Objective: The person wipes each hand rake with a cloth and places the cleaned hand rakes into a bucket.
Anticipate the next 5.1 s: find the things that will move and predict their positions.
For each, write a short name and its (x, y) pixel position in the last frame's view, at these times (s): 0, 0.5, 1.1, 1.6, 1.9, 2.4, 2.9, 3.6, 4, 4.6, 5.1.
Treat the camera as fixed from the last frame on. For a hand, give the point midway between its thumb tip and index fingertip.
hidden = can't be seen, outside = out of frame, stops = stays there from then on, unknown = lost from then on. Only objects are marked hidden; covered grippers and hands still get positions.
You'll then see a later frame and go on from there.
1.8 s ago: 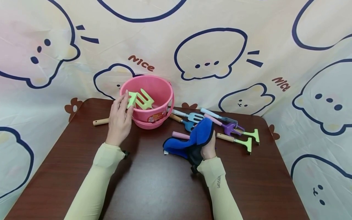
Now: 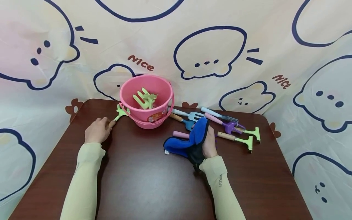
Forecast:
blue and dark gray cloth: (190, 143) (190, 143) (185, 140) (183, 141) stops
green hand rake with wooden handle: (114, 120) (111, 119) (115, 99) (168, 125) (180, 131) stops
left hand: (108, 123) (105, 124) (113, 106) (162, 131) (172, 140) (172, 139) stops
right hand: (195, 121) (194, 120) (189, 122) (182, 126) (186, 125) (187, 124) (189, 126) stops

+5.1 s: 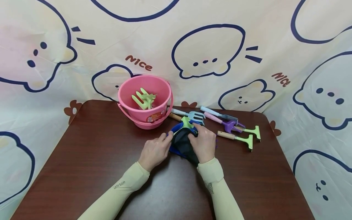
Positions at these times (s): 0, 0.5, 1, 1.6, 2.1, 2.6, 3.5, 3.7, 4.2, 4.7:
blue and dark gray cloth: (183, 142) (184, 143) (184, 143) (185, 143) (190, 140) (189, 142) (188, 142) (194, 142) (189, 141) (188, 140)
green hand rake with wooden handle: (179, 129) (179, 130) (179, 130) (179, 130) (172, 126) (187, 125) (184, 125) (172, 130) hidden hidden
left hand: (169, 139) (169, 139) (170, 139) (169, 138) (165, 133) (174, 142) (171, 139) (165, 137) (174, 143) (173, 142)
right hand: (187, 127) (188, 128) (189, 128) (190, 128) (194, 121) (192, 123) (194, 124) (199, 120) (189, 124) (191, 124)

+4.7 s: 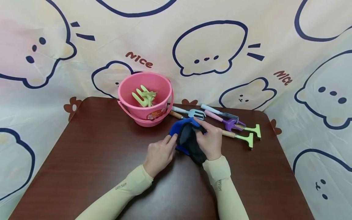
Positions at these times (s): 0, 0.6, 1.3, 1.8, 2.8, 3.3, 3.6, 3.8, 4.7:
blue and dark gray cloth: (188, 139) (192, 141) (188, 134) (191, 138) (196, 134) (183, 141) (183, 141) (183, 141) (178, 142)
green hand rake with wooden handle: hidden (178, 131) (178, 129) (175, 126) (170, 119) (179, 129) (180, 129) (181, 128) (177, 137)
left hand: (173, 140) (167, 139) (169, 137) (173, 142) (164, 128) (174, 138) (175, 139) (176, 140) (168, 129)
right hand: (192, 122) (196, 126) (183, 122) (191, 118) (212, 115) (183, 122) (185, 119) (186, 120) (171, 128)

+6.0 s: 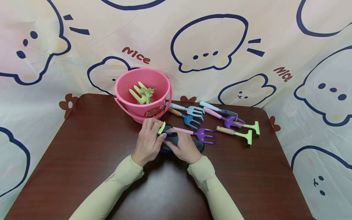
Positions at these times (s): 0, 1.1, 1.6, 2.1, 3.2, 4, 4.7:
blue and dark gray cloth: (173, 141) (173, 146) (176, 143) (178, 144) (183, 141) (181, 142) (173, 139)
green hand rake with wooden handle: (164, 130) (163, 137) (159, 128) (154, 127) (121, 102) (136, 94) (158, 98)
left hand: (162, 128) (157, 127) (142, 116) (136, 113) (96, 100) (129, 101) (164, 126)
right hand: (159, 138) (161, 145) (168, 136) (168, 139) (181, 126) (178, 129) (170, 130)

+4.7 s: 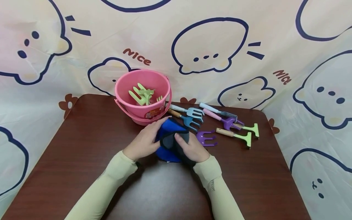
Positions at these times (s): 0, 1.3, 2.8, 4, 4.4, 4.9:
blue and dark gray cloth: (173, 141) (144, 137) (148, 135) (171, 131) (170, 131) (163, 129)
purple hand rake with pink handle: (197, 137) (193, 141) (195, 115) (177, 120) (177, 120) (176, 122)
left hand: (165, 127) (126, 113) (137, 115) (161, 109) (159, 108) (150, 105)
right hand: (170, 131) (182, 139) (192, 119) (173, 123) stops

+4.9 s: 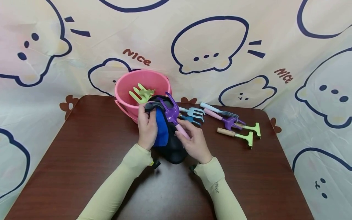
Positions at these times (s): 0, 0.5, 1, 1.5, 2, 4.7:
purple hand rake with pink handle: (176, 123) (177, 124) (177, 121) (175, 120) (172, 123) (161, 134)
left hand: (151, 105) (146, 105) (159, 107) (156, 107) (144, 103) unknown
right hand: (172, 126) (173, 127) (172, 125) (169, 127) (168, 130) (160, 139)

